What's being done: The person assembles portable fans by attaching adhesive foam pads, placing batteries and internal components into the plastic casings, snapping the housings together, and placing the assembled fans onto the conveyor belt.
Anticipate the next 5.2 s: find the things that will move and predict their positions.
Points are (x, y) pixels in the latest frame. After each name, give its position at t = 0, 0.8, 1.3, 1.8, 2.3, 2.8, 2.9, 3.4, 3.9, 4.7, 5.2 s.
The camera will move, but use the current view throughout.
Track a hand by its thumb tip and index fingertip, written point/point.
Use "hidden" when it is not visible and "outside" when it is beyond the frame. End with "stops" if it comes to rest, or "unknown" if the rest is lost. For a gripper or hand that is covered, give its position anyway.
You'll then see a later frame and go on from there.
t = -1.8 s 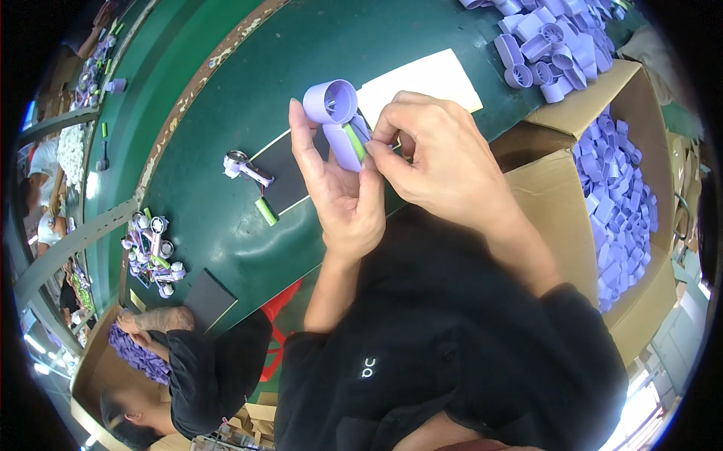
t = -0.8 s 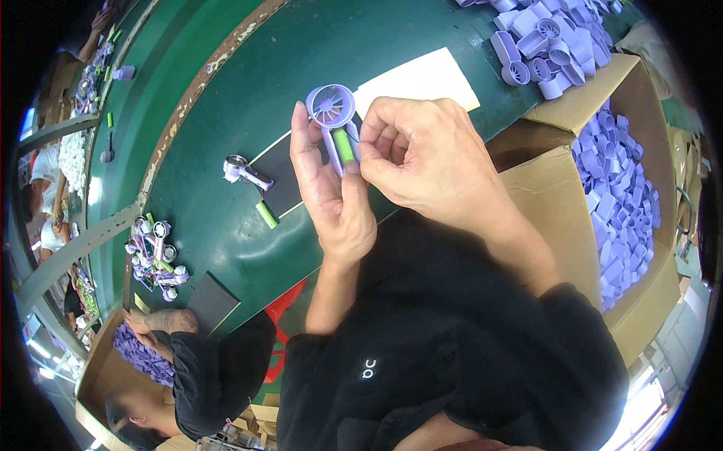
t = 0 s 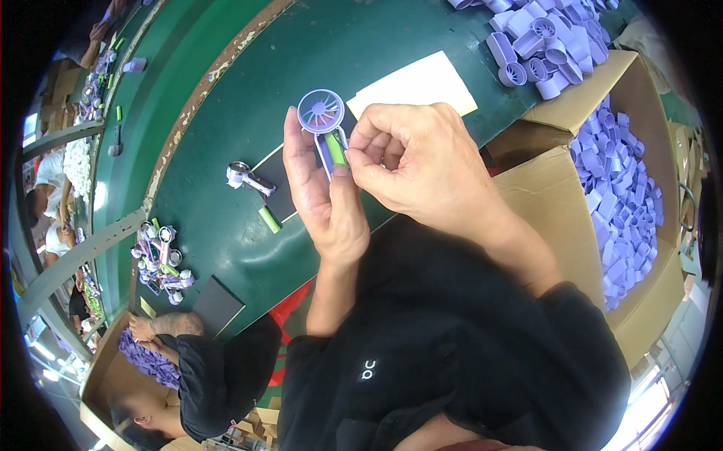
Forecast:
purple fan casing: (327, 129) (315, 163) (338, 169) (340, 168) (338, 164) (338, 159) (334, 160) (334, 158) (338, 158) (327, 153) (329, 156)
fan motor assembly with green battery: (337, 150) (359, 193) (366, 221) (373, 217) (374, 206) (375, 208) (373, 209) (372, 204) (375, 202) (365, 191) (370, 194)
small black foam pad: hidden hidden hidden (394, 144) (346, 186) (350, 186) (347, 186) (340, 177) (348, 177) (332, 168) (336, 168)
left hand: (343, 160)/(291, 112) (329, 191)/(294, 149) (344, 195)/(319, 150) (351, 188)/(319, 149) (348, 186)/(306, 148) (352, 192)/(309, 144) (352, 192)/(308, 144) (345, 189)/(308, 143) (348, 182)/(313, 142) (337, 178)/(298, 142) (339, 181)/(293, 143)
right hand: (363, 160)/(368, 154) (367, 159)/(354, 156) (397, 146)/(392, 126) (403, 150)/(407, 144) (358, 182)/(364, 176) (355, 171)/(357, 163) (348, 174)/(351, 168) (341, 172)/(340, 165) (347, 169)/(342, 166) (344, 141)/(358, 81) (333, 174)/(321, 138)

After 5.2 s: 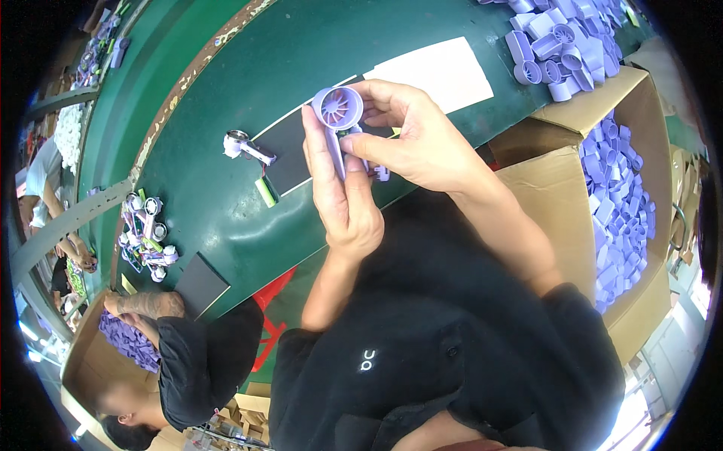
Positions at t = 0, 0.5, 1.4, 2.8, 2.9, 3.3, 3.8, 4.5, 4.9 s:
purple fan casing: (340, 127) (333, 126) (330, 122) (361, 130) (361, 129) (400, 149) (398, 151) (171, 146) (156, 108)
fan motor assembly with green battery: (381, 171) (372, 173) (385, 159) (391, 128) (390, 127) (422, 160) (408, 163) (161, 148) (151, 104)
left hand: (348, 154)/(304, 110) (341, 150)/(307, 108) (338, 175)/(289, 103) (376, 162)/(335, 105) (378, 159)/(338, 102) (409, 177)/(392, 115) (418, 174)/(386, 121) (172, 165)/(171, 142) (161, 117)/(160, 105)
right hand: (345, 145)/(333, 107) (339, 140)/(327, 112) (400, 143)/(377, 136) (389, 131)/(381, 81) (389, 129)/(381, 80) (402, 73)/(389, 107) (394, 65)/(398, 93) (393, 88)/(384, 97) (255, 144)/(239, 139)

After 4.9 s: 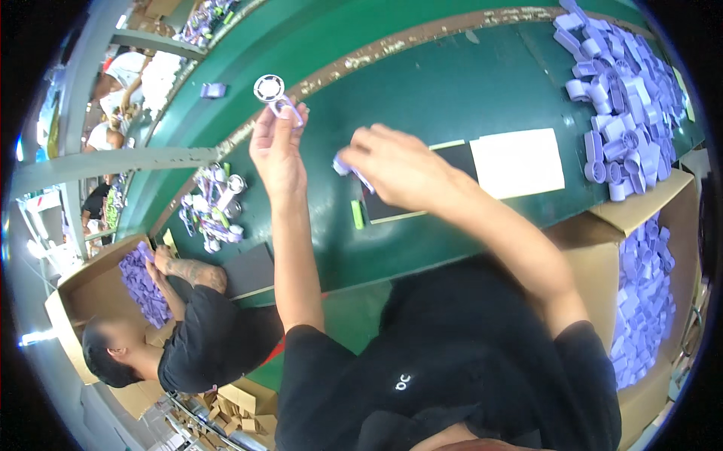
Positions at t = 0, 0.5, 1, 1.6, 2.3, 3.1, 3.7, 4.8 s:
purple fan casing: (279, 101) (265, 21) (278, 10) (281, 61) stops
fan motor assembly with green battery: (275, 96) (267, 17) (279, 8) (280, 59) stops
purple fan casing: hidden hidden hidden (592, 148) (313, 102) (377, 175) (392, 174) (435, 175)
fan motor assembly with green battery: (351, 171) (359, 183) (340, 184) (352, 201) (408, 185) (434, 177) (434, 183) (440, 193)
left hand: (282, 112)/(281, 100) (278, 23)/(264, 31) (292, 12)/(279, 10) (578, 131)/(596, 138) (310, 106)/(298, 85) (371, 179)/(371, 149) (391, 181)/(385, 152) (439, 205)/(399, 146)
right hand: (366, 171)/(353, 161) (375, 232)/(373, 224) (348, 235)/(350, 231) (378, 233)/(367, 222) (432, 174)/(435, 171) (465, 168)/(466, 165) (470, 189)/(473, 190) (461, 197)/(470, 191)

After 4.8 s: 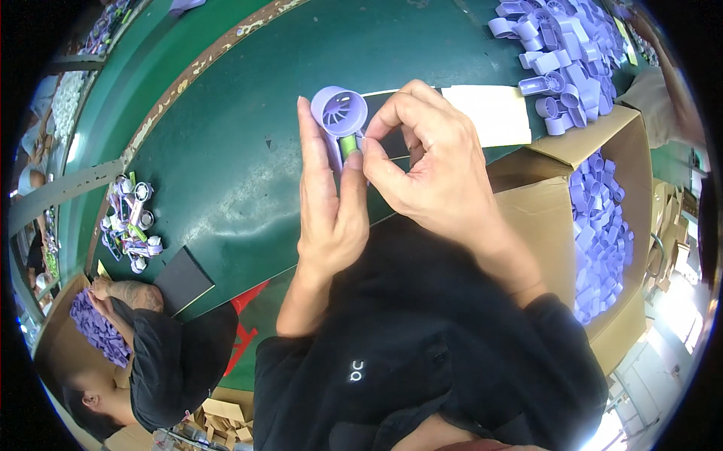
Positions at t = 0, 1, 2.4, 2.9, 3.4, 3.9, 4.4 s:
purple fan casing: (341, 126) (331, 123) (358, 134) (368, 137) (361, 143) (365, 143) (370, 142)
fan motor assembly with green battery: (352, 147) (362, 207) (376, 193) (397, 191) (397, 195) (397, 199) (396, 189)
small black foam pad: hidden hidden hidden hidden (411, 122) (395, 148) (399, 134)
sheet of black foam pads on pale backing: (432, 120) (432, 120) (432, 120) (425, 119) (417, 127) (412, 131) (412, 131)
left hand: (353, 160)/(296, 102) (345, 149)/(297, 89) (367, 152)/(342, 99) (380, 148)/(356, 107) (374, 155)/(341, 113) (371, 160)/(343, 111) (378, 166)/(340, 103)
right hand: (376, 146)/(385, 137) (367, 146)/(366, 112) (459, 99)/(460, 88) (420, 117)/(417, 104) (416, 118)/(423, 111) (407, 146)/(413, 141) (408, 130)/(410, 126)

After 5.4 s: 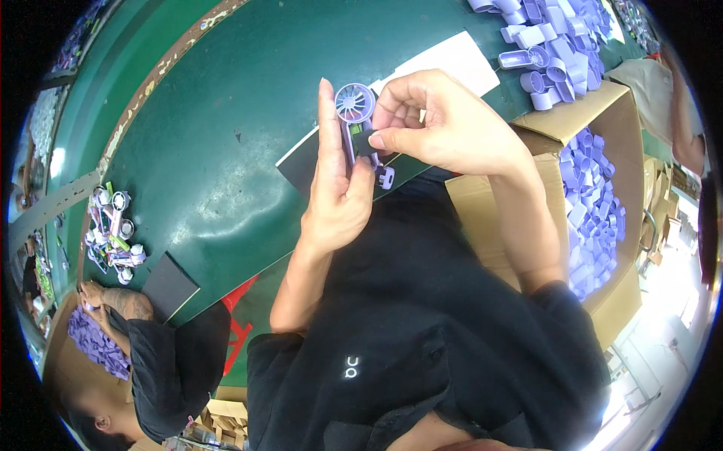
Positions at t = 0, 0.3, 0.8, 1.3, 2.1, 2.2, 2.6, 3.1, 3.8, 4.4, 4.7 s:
purple fan casing: (357, 121) (350, 116) (340, 109) (336, 109) (336, 104) (337, 108) (339, 107) (337, 102) (335, 106) (334, 102) (323, 108)
fan motor assembly with green battery: (384, 176) (382, 169) (378, 163) (378, 163) (378, 157) (377, 165) (372, 165) (371, 162) (370, 158) (368, 157) (362, 159)
small black foam pad: (363, 143) (359, 139) (352, 135) (350, 139) (346, 129) (346, 128) (344, 123) (342, 122) (338, 121) (337, 120) (326, 124)
left hand: (361, 160)/(321, 84) (357, 156)/(317, 85) (352, 147)/(307, 80) (348, 147)/(304, 85) (342, 133)/(307, 81) (339, 132)/(306, 80) (351, 136)/(297, 77) (355, 128)/(300, 76) (333, 151)/(308, 70) (345, 134)/(296, 73) (337, 123)/(288, 76)
right hand: (377, 142)/(381, 134) (375, 128)/(381, 123) (367, 122)/(367, 117) (357, 126)/(352, 121) (357, 85)/(384, 44) (344, 117)/(355, 72) (357, 106)/(342, 87) (341, 110)/(329, 85) (397, 91)/(390, 49) (392, 143)/(373, 111) (379, 170)/(351, 129)

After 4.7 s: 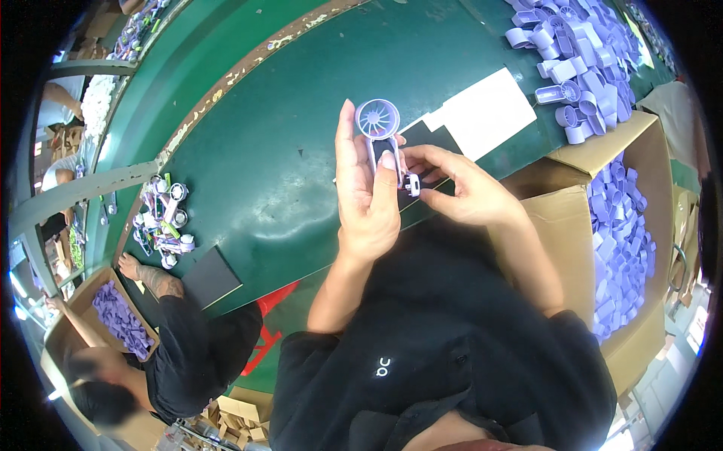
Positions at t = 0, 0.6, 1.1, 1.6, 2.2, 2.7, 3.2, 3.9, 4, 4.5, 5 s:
purple fan casing: (380, 135) (367, 134) (382, 140) (391, 139) (398, 146) (402, 147) (438, 174) (450, 158) (451, 159) (440, 159) (424, 181)
fan motor assembly with green battery: (410, 183) (405, 167) (420, 145) (426, 136) (430, 142) (428, 149) (455, 189) (461, 175) (459, 176) (449, 173) (428, 186)
left hand: (391, 149)/(350, 104) (356, 160)/(335, 105) (372, 166)/(353, 109) (393, 189)/(368, 106) (412, 183)/(375, 109) (412, 180)/(384, 108) (443, 205)/(424, 124) (460, 200)/(424, 132) (459, 196)/(424, 137) (450, 189)/(423, 144) (438, 188)/(426, 152)
right hand: (425, 194)/(402, 155) (422, 150)/(401, 137) (435, 150)/(438, 106) (441, 139)/(444, 97) (440, 141)/(435, 109) (436, 143)/(427, 116) (432, 116)/(413, 111) (493, 87)/(453, 121) (493, 84)/(448, 120) (474, 86)/(444, 127) (399, 131)/(433, 140)

